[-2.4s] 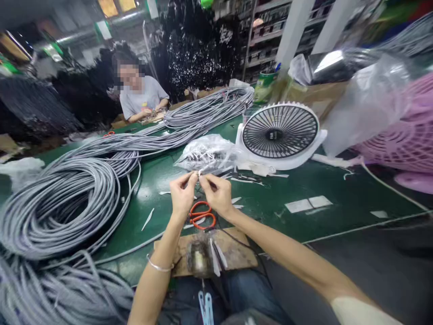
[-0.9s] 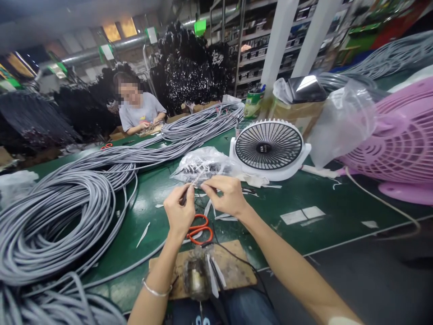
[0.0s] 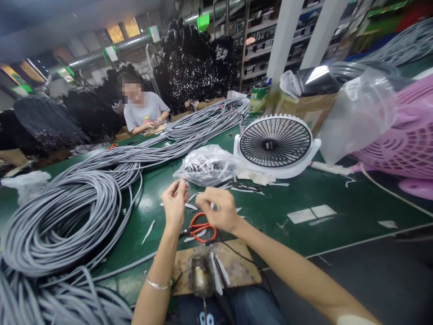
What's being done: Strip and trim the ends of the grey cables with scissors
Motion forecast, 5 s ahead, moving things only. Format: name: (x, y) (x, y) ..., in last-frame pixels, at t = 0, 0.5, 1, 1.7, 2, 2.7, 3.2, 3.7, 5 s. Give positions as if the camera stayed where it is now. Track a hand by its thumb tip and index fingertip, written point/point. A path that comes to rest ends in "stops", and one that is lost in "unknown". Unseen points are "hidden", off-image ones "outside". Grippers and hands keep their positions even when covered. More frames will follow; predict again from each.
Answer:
grey cable with stripped end: (181, 185) (194, 186) (188, 185) (188, 185) (194, 184) (192, 186) (195, 189) (181, 185) (204, 192)
left hand: (185, 178)/(186, 182) (199, 187)/(198, 189) (194, 183)/(194, 181) (193, 182)/(192, 183) (201, 187)/(197, 183) (196, 187)/(194, 185) (195, 190)/(198, 188) (187, 182)/(187, 186) (209, 193)/(208, 201)
right hand: (195, 199)/(195, 210) (201, 183)/(202, 194) (203, 180)/(202, 189) (193, 207)/(195, 213) (198, 183)/(199, 185) (202, 182)/(200, 188) (201, 185)/(198, 193) (198, 186)/(204, 180) (213, 167)/(211, 176)

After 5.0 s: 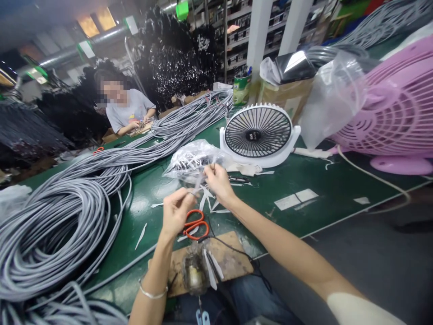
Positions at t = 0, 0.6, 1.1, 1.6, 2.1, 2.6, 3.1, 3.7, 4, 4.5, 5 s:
grey cable with stripped end: (191, 192) (179, 186) (180, 189) (181, 189) (182, 190) (185, 188) (191, 190) (189, 187) (186, 185) (181, 194) (185, 195)
left hand: (195, 194)/(196, 201) (180, 189)/(180, 187) (179, 190)/(182, 188) (180, 191)/(183, 189) (181, 192)/(184, 190) (185, 191)/(188, 189) (182, 198)/(194, 200) (190, 192)/(178, 196) (190, 186)/(189, 183) (182, 185)/(182, 188) (182, 183)/(184, 193)
right hand: (200, 166)/(199, 175) (194, 177)/(197, 181) (191, 182)/(193, 185) (192, 182)/(194, 186) (191, 183)/(194, 188) (192, 176)/(197, 187) (191, 172)/(199, 182) (185, 190)/(185, 171) (185, 185)/(192, 172) (198, 172)/(200, 171) (181, 192)/(187, 178)

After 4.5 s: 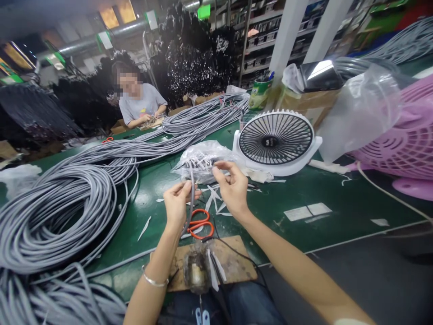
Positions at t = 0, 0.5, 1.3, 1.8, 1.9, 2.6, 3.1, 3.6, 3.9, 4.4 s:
grey cable with stripped end: (193, 190) (196, 190) (202, 187) (196, 184) (194, 183) (193, 184) (186, 193) (189, 182) (190, 183) (193, 184)
left hand: (195, 181)/(193, 183) (195, 179)/(195, 189) (207, 192)/(197, 183) (200, 184)/(194, 179) (200, 183)/(190, 181) (195, 182)/(196, 186) (177, 173)/(180, 187) (192, 183)/(192, 180) (192, 186)/(194, 178) (193, 188)/(198, 180)
right hand: (213, 169)/(214, 168) (194, 187)/(199, 174) (203, 177)/(205, 190) (204, 174)/(206, 187) (216, 164)/(214, 173) (199, 194)/(193, 196) (195, 190)/(193, 196) (218, 163)/(225, 162) (202, 180)/(209, 179) (204, 179)/(209, 185)

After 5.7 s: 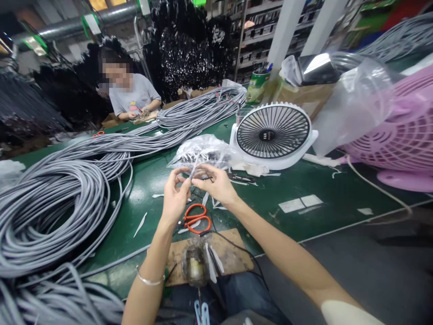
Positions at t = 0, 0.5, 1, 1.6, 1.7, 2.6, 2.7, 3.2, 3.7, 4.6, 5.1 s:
grey cable with stripped end: (189, 180) (194, 181) (192, 179) (188, 185) (189, 182) (191, 181) (193, 181) (193, 184) (193, 182) (190, 183) (195, 188)
left hand: (195, 178)/(189, 171) (198, 180)/(195, 171) (193, 179)/(194, 174) (183, 173)/(184, 178) (189, 178)/(185, 172) (193, 182)/(190, 168) (195, 182)/(191, 169) (195, 184)/(196, 174) (197, 181)/(196, 176) (193, 177)/(191, 181) (197, 185)/(196, 180)
right hand: (190, 182)/(191, 170) (199, 177)/(198, 178) (194, 179)/(197, 175) (196, 173)/(200, 177) (198, 172)/(202, 175) (196, 181)/(205, 161) (198, 179)/(205, 160) (196, 186)/(201, 166) (204, 182)/(210, 163) (196, 181)/(193, 178) (196, 181)/(196, 186)

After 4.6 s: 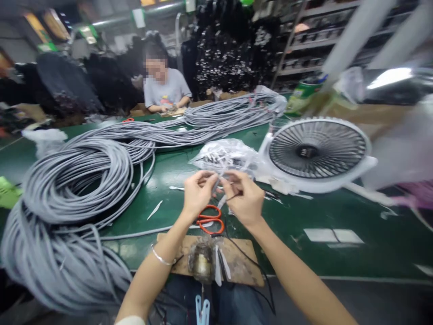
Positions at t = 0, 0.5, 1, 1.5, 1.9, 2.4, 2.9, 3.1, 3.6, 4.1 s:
grey cable with stripped end: (216, 180) (220, 186) (222, 178) (221, 176) (207, 177) (211, 175) (216, 175) (221, 176) (223, 177) (209, 180)
left hand: (222, 174)/(217, 178) (221, 183)/(221, 178) (225, 178)/(222, 174) (223, 179)/(220, 175) (206, 166)/(199, 171) (218, 174)/(215, 173) (218, 178)/(218, 174) (223, 177)/(221, 175) (221, 180)/(229, 176) (213, 170)/(208, 178)
right hand: (224, 179)/(222, 175) (223, 179)/(221, 184) (228, 173)/(227, 180) (225, 174)/(227, 177) (222, 175)/(224, 178) (263, 162)/(266, 164) (234, 178)/(232, 176) (230, 179)/(225, 173) (226, 187)/(219, 189) (224, 184)/(217, 187)

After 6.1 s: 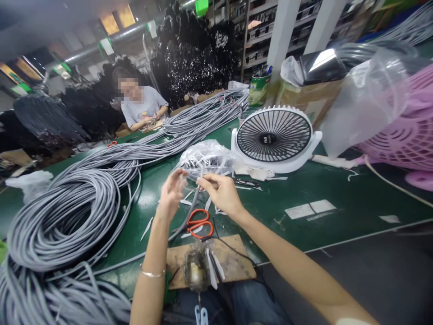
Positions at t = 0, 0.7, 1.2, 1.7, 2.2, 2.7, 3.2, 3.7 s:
grey cable with stripped end: (198, 190) (190, 187) (194, 185) (195, 193) (195, 193) (184, 191) (191, 192) (195, 193)
left hand: (183, 190)/(179, 171) (183, 186)/(191, 191) (195, 188)/(198, 183) (196, 193)/(201, 195) (191, 194)/(199, 189) (185, 190)/(187, 186) (192, 191)/(194, 187) (192, 193)/(200, 191)
right hand: (195, 178)/(198, 187) (195, 184)/(198, 184) (204, 177)/(201, 173) (199, 181)/(200, 186) (200, 182)/(205, 195) (195, 192)/(197, 208) (197, 191)/(198, 205) (201, 184)/(201, 190)

